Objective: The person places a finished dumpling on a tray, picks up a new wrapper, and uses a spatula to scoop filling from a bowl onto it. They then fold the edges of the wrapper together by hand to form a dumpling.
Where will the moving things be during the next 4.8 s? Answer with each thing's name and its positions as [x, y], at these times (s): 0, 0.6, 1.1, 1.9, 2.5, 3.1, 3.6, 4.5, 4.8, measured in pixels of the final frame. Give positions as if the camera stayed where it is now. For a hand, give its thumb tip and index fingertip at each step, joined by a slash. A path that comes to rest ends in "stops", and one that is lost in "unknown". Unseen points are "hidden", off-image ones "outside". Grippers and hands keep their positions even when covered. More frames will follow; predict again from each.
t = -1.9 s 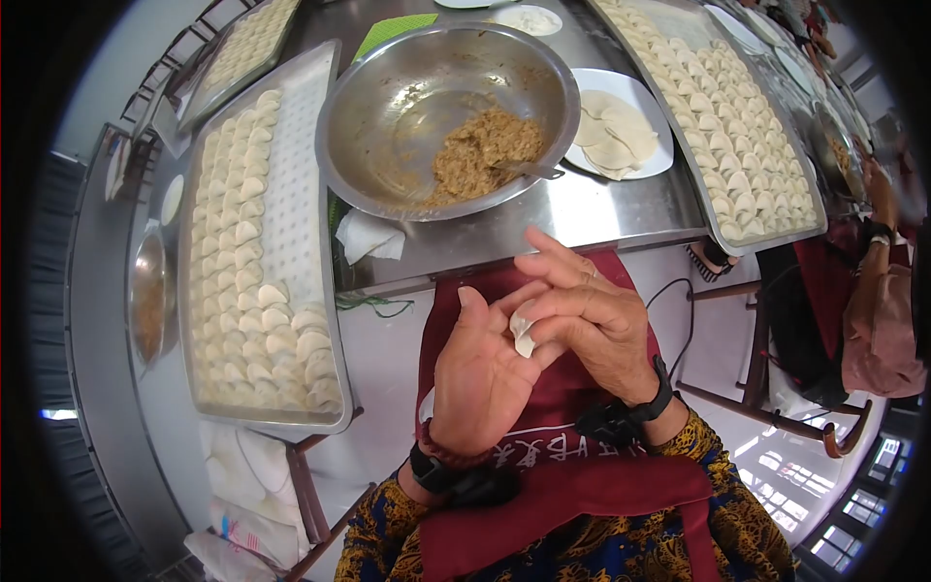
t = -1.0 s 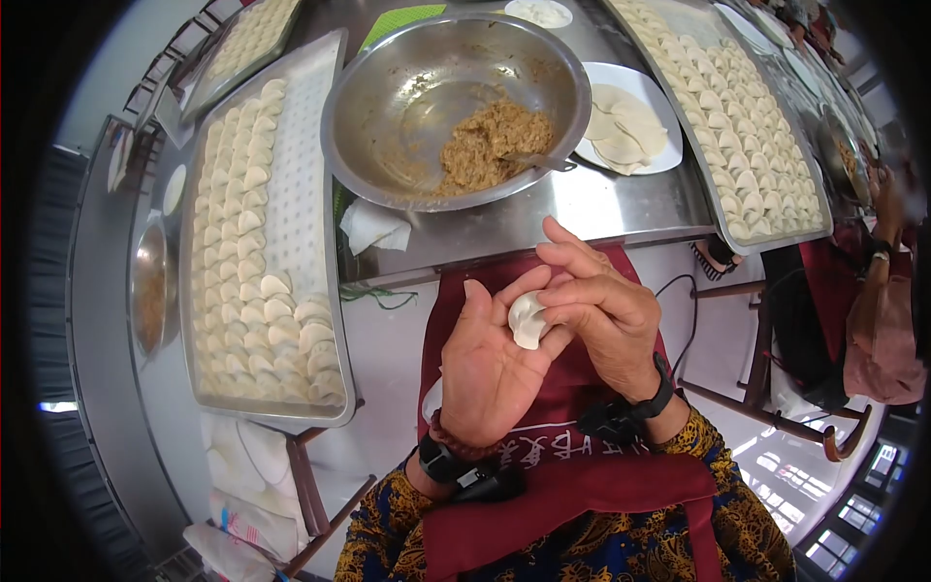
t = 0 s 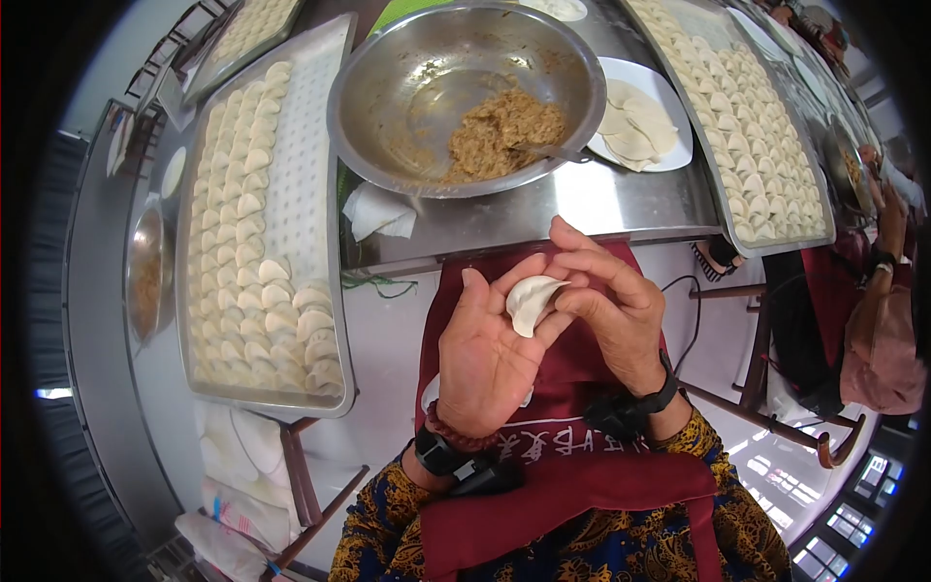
folded white dumpling: [531, 303] [534, 340] [540, 339] [544, 340] [530, 340] [532, 336] [518, 317] [501, 285] [410, 257]
left hand: [460, 270]/[542, 258] [488, 268]/[564, 277] [497, 267]/[573, 280] [491, 270]/[563, 283] [483, 266]/[556, 287] [485, 263]/[547, 281] [467, 266]/[536, 284] [392, 202]/[423, 170] [402, 257]/[448, 226]
right hand: [559, 293]/[557, 263] [544, 335]/[534, 325] [543, 344]/[539, 330] [545, 350]/[535, 335] [548, 329]/[542, 325] [544, 321]/[537, 319] [534, 301]/[521, 297] [509, 272]/[499, 262] [412, 239]/[395, 232]

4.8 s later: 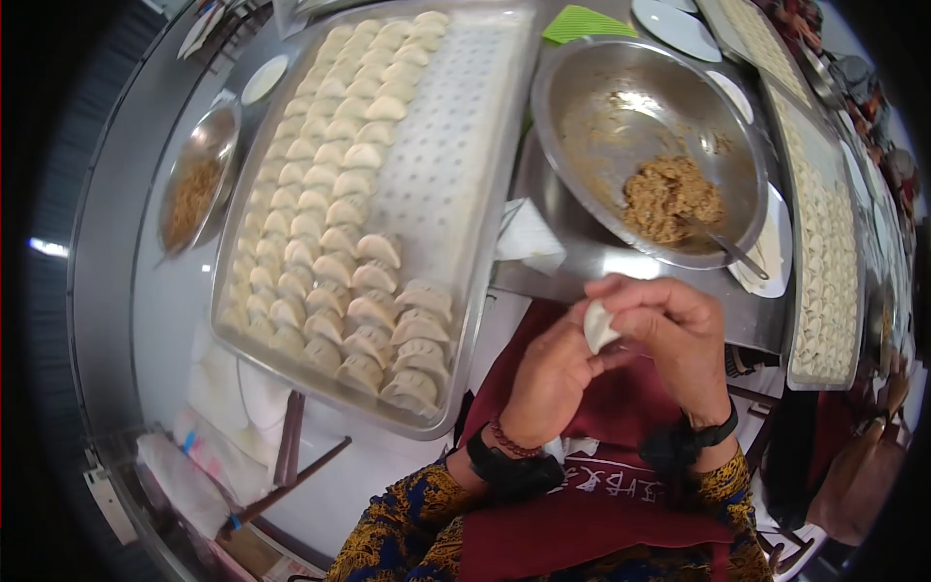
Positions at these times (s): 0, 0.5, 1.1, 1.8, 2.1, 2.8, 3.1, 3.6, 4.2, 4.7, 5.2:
folded white dumpling: [598, 326] [412, 267] [420, 265] [432, 267] stops
round dumpling wrapper: hidden hidden hidden hidden hidden [775, 232] [764, 222] [777, 226] [693, 344] [656, 363] [655, 366]
left hand: [572, 313]/[612, 293] [564, 363]/[577, 359] [536, 353]/[556, 336] [553, 358]/[570, 349] [569, 347]/[593, 342] unknown
right hand: [619, 318]/[607, 305] [412, 261]/[410, 249] [422, 254]/[421, 250] [438, 254]/[439, 254] [568, 337]/[567, 326] [790, 252]/[789, 245] [774, 235]/[770, 228] [788, 213]/[779, 210] [732, 339]/[711, 322] [682, 362]/[673, 344] [683, 365]/[667, 354]

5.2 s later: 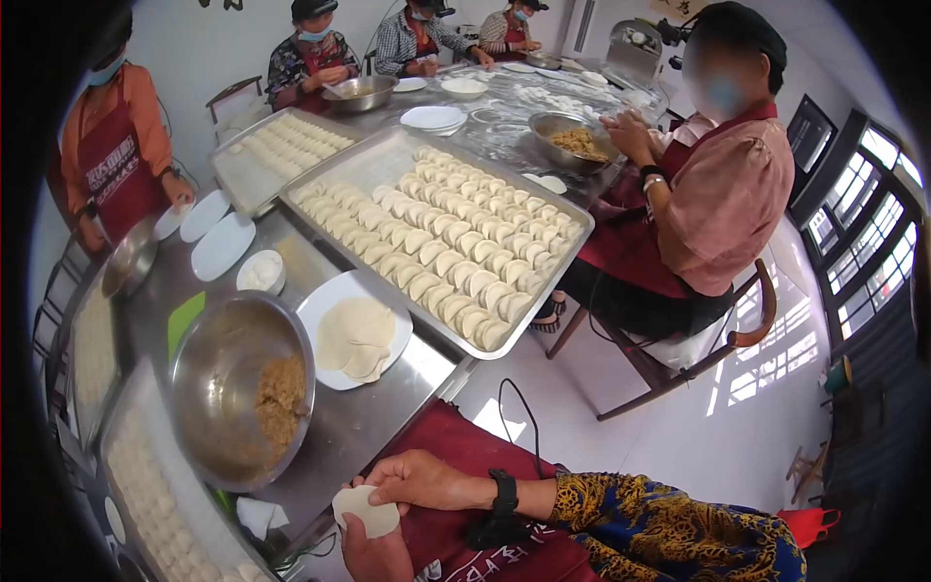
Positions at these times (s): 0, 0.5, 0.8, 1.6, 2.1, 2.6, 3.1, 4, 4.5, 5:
round dumpling wrapper: [365, 509] [367, 508] [342, 519] [316, 516] [312, 507] [310, 503] [302, 500] [289, 516] [291, 527] [291, 526]
flat metal spatula: [302, 409] [302, 409] [302, 409] [292, 390] [288, 367] [293, 386] [297, 398] [311, 468] [325, 524] [327, 530]
left hand: [343, 514]/[359, 489] [346, 514]/[353, 487] [319, 523]/[326, 498] [298, 520]/[298, 495] [288, 512]/[295, 486] [286, 508]/[294, 484] [278, 507]/[289, 480] [254, 530]/[263, 498] [258, 539]/[267, 509] [259, 539]/[270, 510]
right hand: [371, 492]/[367, 492] [375, 495]/[370, 490] [357, 429]/[353, 433] [294, 390]/[290, 379] [299, 357]/[295, 349] [296, 365]/[296, 363] [295, 374]/[297, 377] [332, 438]/[324, 442] [385, 550]/[359, 545] [375, 537]/[366, 541]

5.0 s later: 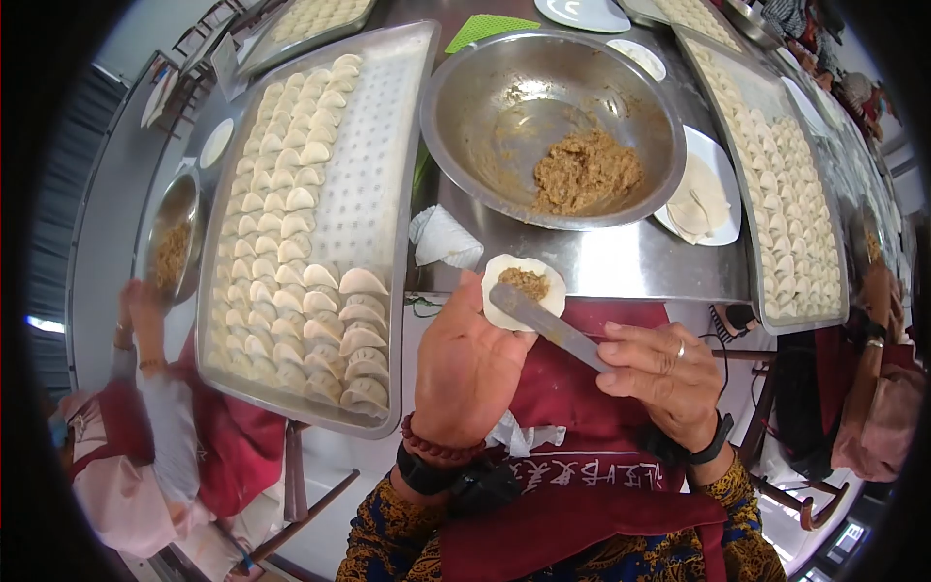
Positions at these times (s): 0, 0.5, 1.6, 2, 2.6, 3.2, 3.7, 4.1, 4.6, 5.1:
round dumpling wrapper: [524, 291] [529, 279] [517, 248] [513, 258] [524, 285] [558, 305] [587, 343] [592, 359] [584, 337] [589, 347]
flat metal spatula: [553, 327] [624, 214] [585, 207] [567, 245] [638, 210] [648, 198] stops
left hand: [464, 272]/[515, 253] [475, 256]/[524, 244] [460, 229]/[505, 211] [448, 237]/[501, 220] [459, 261]/[514, 247] [499, 278]/[555, 266] [555, 318]/[595, 302] [618, 376]/[614, 322] [567, 347]/[583, 299] [586, 361]/[586, 301]
right hand: [613, 382]/[611, 381] [691, 240]/[680, 225] [656, 213]/[640, 201] [649, 280]/[644, 264] [698, 253]/[696, 256] [692, 261]/[702, 225] [606, 375]/[609, 363] [614, 360]/[608, 349] [621, 343]/[618, 296] [623, 337]/[601, 318]

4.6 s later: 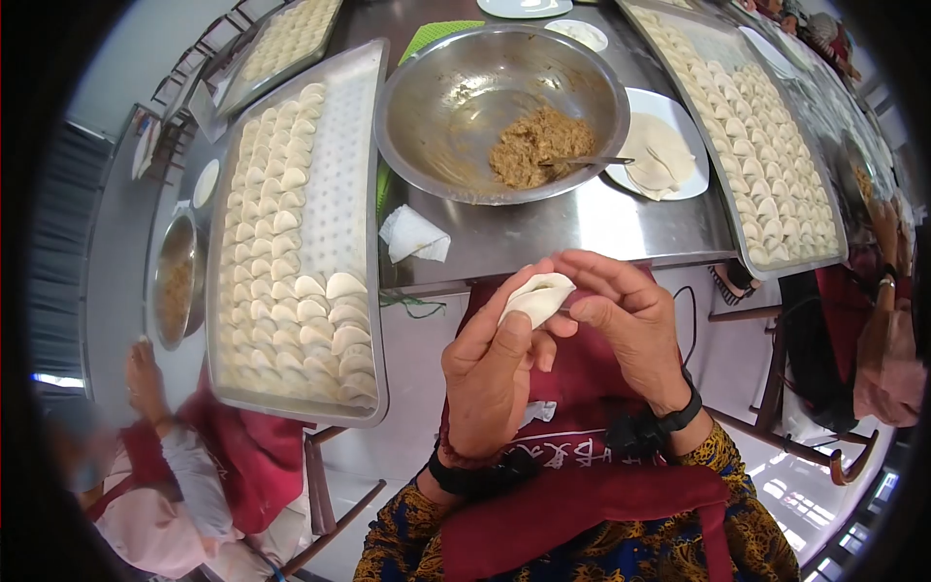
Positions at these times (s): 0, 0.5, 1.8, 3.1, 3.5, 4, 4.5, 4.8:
round dumpling wrapper: [537, 300] [541, 307] [545, 318] [539, 349] [537, 356] [523, 334] [524, 347] [542, 347]
left hand: [516, 309]/[531, 263] [534, 319]/[534, 265] [547, 332]/[540, 277] [489, 311]/[554, 306] [501, 316]/[554, 318] [490, 298]/[555, 297] [504, 304]/[552, 302] [525, 318]/[558, 306]
right hand: [577, 301]/[568, 256] [575, 294]/[552, 279] [573, 318]/[561, 292] [560, 339]/[558, 330] [552, 346]/[549, 343] [543, 334]/[547, 331] [545, 340]/[542, 327] [544, 345]/[545, 327]

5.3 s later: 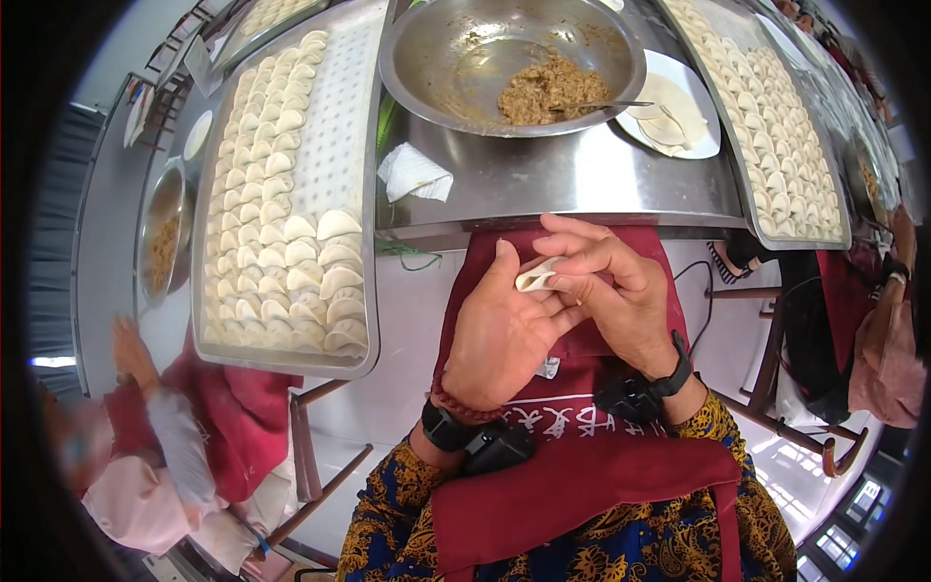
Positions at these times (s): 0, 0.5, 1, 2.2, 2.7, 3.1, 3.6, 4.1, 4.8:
round dumpling wrapper: [537, 276] [538, 283] [545, 284] [557, 282] [558, 282] [553, 285] [546, 289] [540, 292] [556, 282]
left hand: [502, 242]/[563, 246] [508, 242]/[561, 242] [516, 240]/[571, 243] [511, 241]/[565, 242] [497, 236]/[571, 236] [496, 238]/[573, 239] [492, 238]/[569, 240] [491, 238]/[567, 242] [526, 257]/[563, 253]
right hand: [557, 282]/[553, 267] [553, 282]/[548, 276] [554, 285]/[546, 263] [556, 278]/[548, 269] [556, 283]/[545, 270] [544, 292]/[540, 285] [546, 294]/[534, 281] [557, 284]/[545, 271] [556, 278]/[547, 266]

